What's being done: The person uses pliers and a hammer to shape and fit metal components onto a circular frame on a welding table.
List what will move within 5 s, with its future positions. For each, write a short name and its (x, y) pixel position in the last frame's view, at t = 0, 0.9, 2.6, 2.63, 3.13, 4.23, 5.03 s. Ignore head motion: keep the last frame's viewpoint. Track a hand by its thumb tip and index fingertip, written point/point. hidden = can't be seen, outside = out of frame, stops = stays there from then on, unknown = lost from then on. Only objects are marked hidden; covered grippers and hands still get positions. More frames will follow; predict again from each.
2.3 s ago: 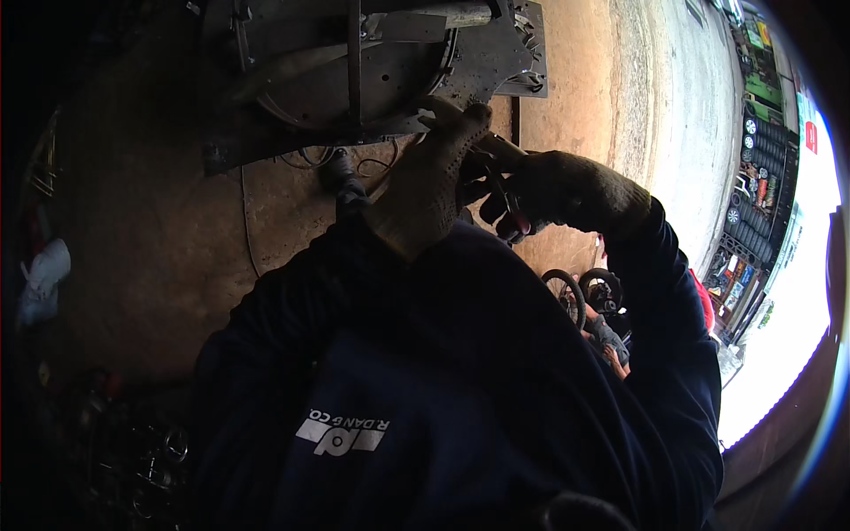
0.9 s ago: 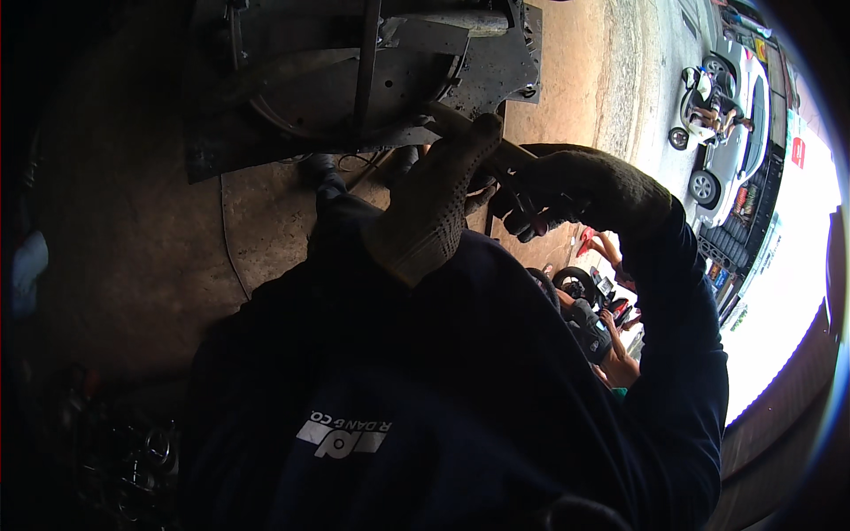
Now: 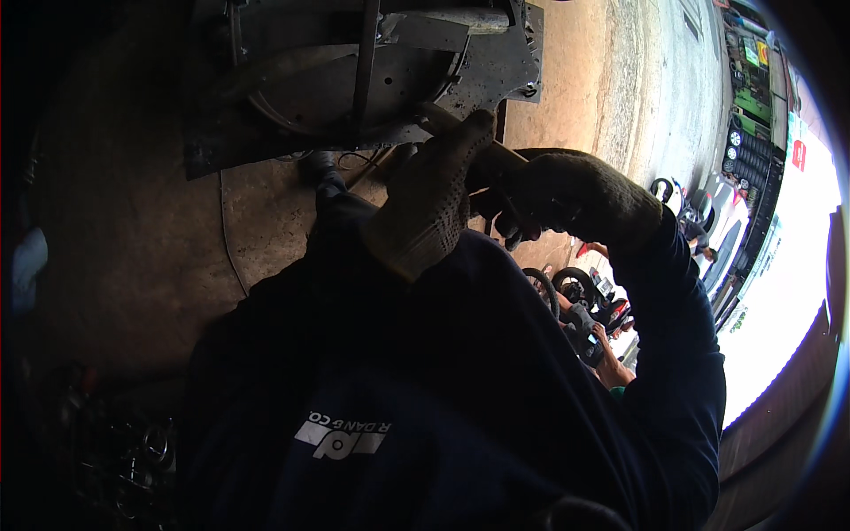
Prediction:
locking pliers with red release lever: (491, 157) (481, 190) (500, 188) (499, 187) (496, 193) (482, 182) (483, 178)
left hand: (474, 120)/(492, 143) (483, 166)/(476, 162) (485, 140)/(481, 158) (478, 135)/(479, 156) (483, 139)/(498, 163) (482, 173)/(479, 165) (493, 173)/(489, 161)
right hand: (524, 204)/(489, 182) (502, 246)/(481, 235) (539, 226)/(550, 228) (538, 228)/(549, 226) (544, 228)/(538, 167) (498, 239)/(479, 220) (496, 233)/(493, 222)

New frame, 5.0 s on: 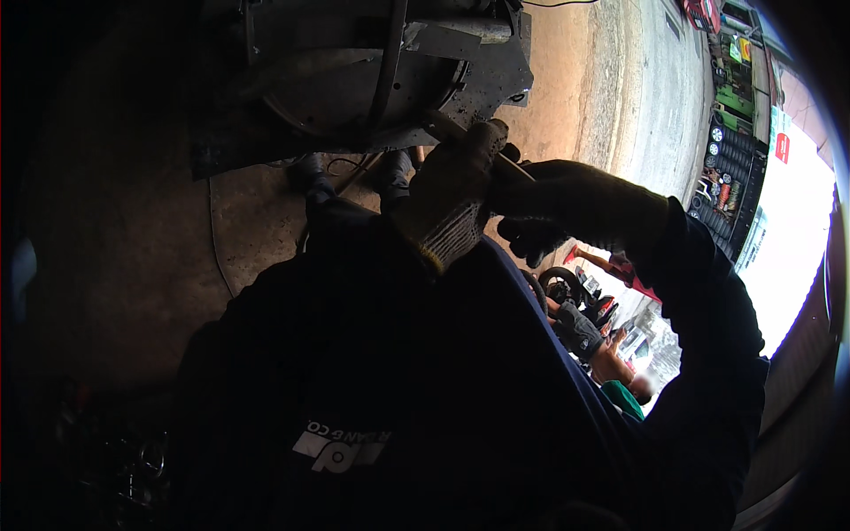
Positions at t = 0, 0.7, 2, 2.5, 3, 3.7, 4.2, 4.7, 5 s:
locking pliers with red release lever: (491, 155) (504, 149) (495, 131) (500, 139) stops
left hand: (494, 156)/(487, 147) (506, 146)/(502, 140) (517, 173)/(496, 122) (509, 160)/(497, 133) (418, 174)/(388, 143) (278, 152)/(261, 123) (331, 144)/(277, 107) (304, 133)/(251, 110) (324, 120)/(245, 106)
right hand: (504, 209)/(497, 202) (560, 182)/(548, 171) (542, 157)/(513, 173) (544, 156)/(509, 148) (608, 140)/(566, 121) (497, 208)/(488, 201) (479, 217)/(470, 220) (472, 201)/(464, 203) (477, 193)/(467, 197)

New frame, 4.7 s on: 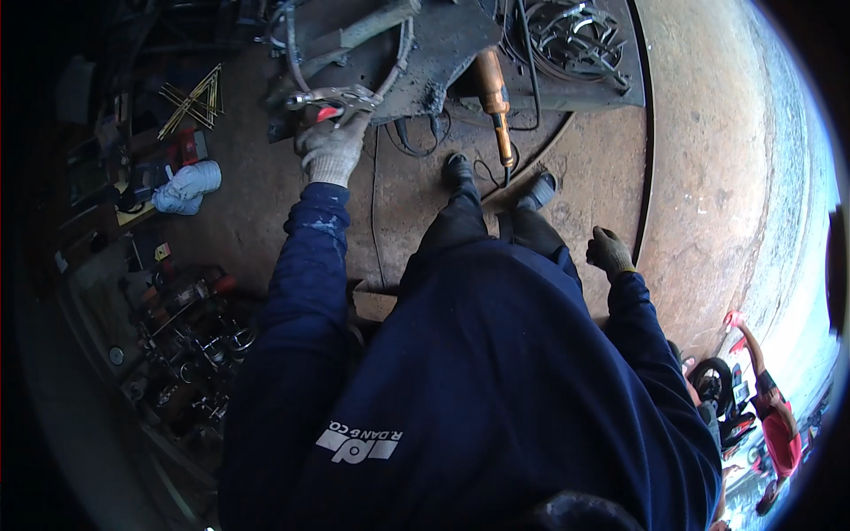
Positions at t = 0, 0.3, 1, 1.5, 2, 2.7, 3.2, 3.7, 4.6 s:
plain steel locking pliers: hidden hidden hidden (597, 57) (607, 69) (612, 161) (443, 218) (340, 177) (299, 183)
left hand: (370, 120)/(337, 103) (377, 110)/(315, 101) (354, 143)/(321, 116) (351, 168)/(317, 153) (347, 182)/(331, 158) (398, 116)/(352, 53) (358, 252)/(391, 194) (340, 189)/(368, 186) (274, 154)/(292, 131)
right hand: (593, 225)/(589, 228) (601, 218)/(595, 223) (600, 199)/(598, 212) (594, 80)/(600, 67) (603, 79)/(607, 79) (607, 188)/(607, 193) (424, 282)/(426, 258) (314, 238)/(371, 190) (261, 225)/(306, 186)

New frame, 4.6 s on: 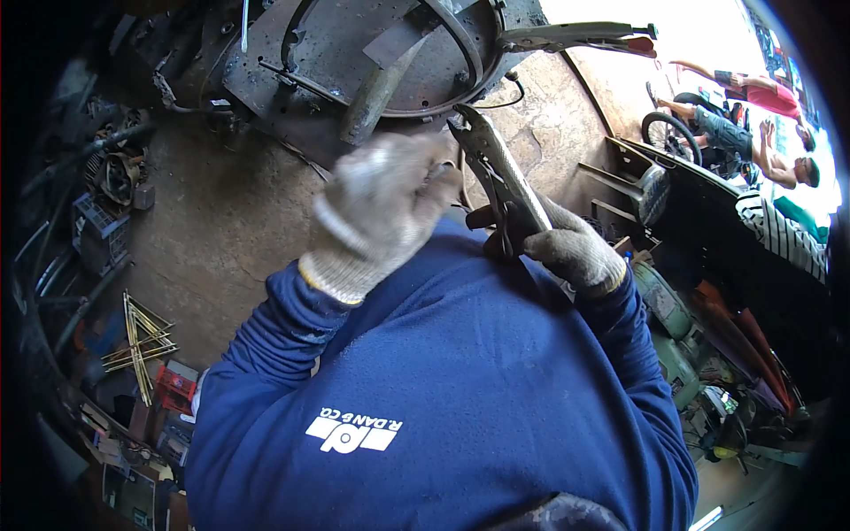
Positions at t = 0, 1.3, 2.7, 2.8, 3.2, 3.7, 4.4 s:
plain steel locking pliers: (505, 183) (536, 161) (403, 103) (403, 100) (406, 102) (507, 198) (471, 172)
left hand: (458, 175)/(431, 143) (302, 94)/(235, 56) (336, 88)/(297, 46) (332, 89)/(299, 49) (347, 97)/(296, 39) (347, 92)/(295, 29) (335, 90)/(297, 33)
right hand: (533, 256)/(488, 193) (561, 232)/(517, 167) (404, 111)/(426, 97) (401, 112)/(427, 97) (400, 120)/(427, 99) (481, 200)/(495, 185) (446, 196)/(452, 180)

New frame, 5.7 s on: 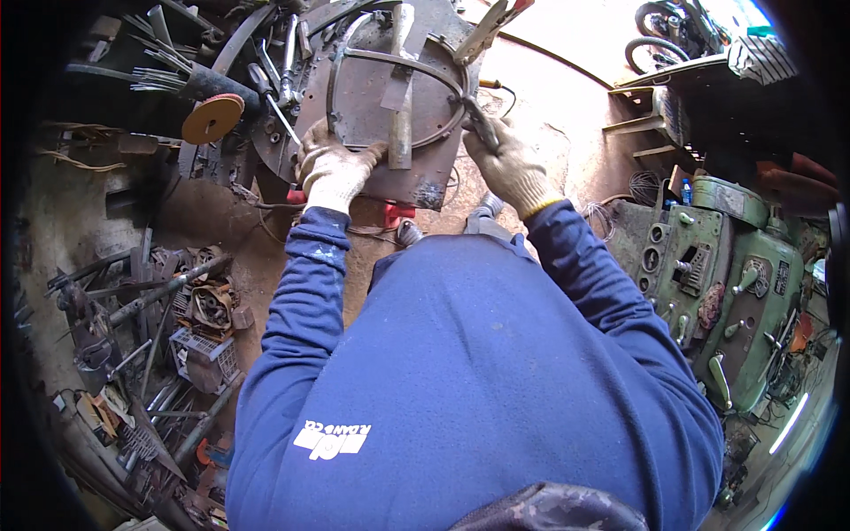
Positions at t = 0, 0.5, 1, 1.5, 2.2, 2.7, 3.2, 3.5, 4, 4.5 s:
plain steel locking pliers: (481, 126) (516, 154) (445, 150) (460, 141) (537, 126) (550, 142) (542, 140) (508, 133) (492, 130) (517, 153)
left hand: (382, 147)/(325, 119) (481, 199)/(447, 148) (429, 139)/(447, 142) (462, 141)/(466, 142) (425, 146)/(366, 140) (359, 147)/(329, 133) (483, 157)/(438, 131) (549, 130)/(518, 137) (486, 111)/(487, 121) (527, 136)/(526, 147)
right hand: (465, 142)/(472, 127) (496, 175)/(496, 158) (489, 203)/(496, 153) (531, 174)/(526, 156) (543, 145)/(532, 151) (555, 159)/(545, 164) (555, 162)/(540, 164) (532, 177)/(525, 160) (554, 163)/(556, 145) (548, 160)/(508, 176)

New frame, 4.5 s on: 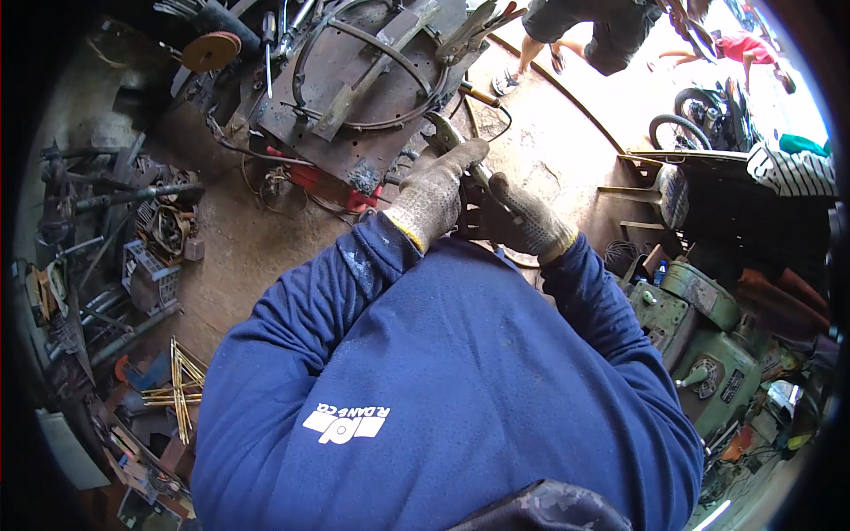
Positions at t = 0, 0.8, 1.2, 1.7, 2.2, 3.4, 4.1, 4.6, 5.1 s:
plain steel locking pliers: (467, 162) (446, 156) (441, 151) (434, 142) (428, 137) (426, 134) (450, 132) (453, 125) (452, 117)
left hand: (480, 146)/(479, 158) (346, 123)/(305, 95) (329, 111)/(304, 92) (330, 112)/(305, 92) (331, 112)/(304, 92) (338, 114)/(313, 94) (337, 112)/(309, 95) (328, 107)/(301, 85) (456, 133)/(468, 88)
right hand: (497, 178)/(455, 185) (463, 169)/(444, 189) (455, 160)/(443, 188) (443, 148)/(439, 182) (439, 145)/(431, 174) (418, 151)/(439, 174) (470, 140)/(479, 132) (481, 134)/(481, 117) (459, 131)/(487, 102)

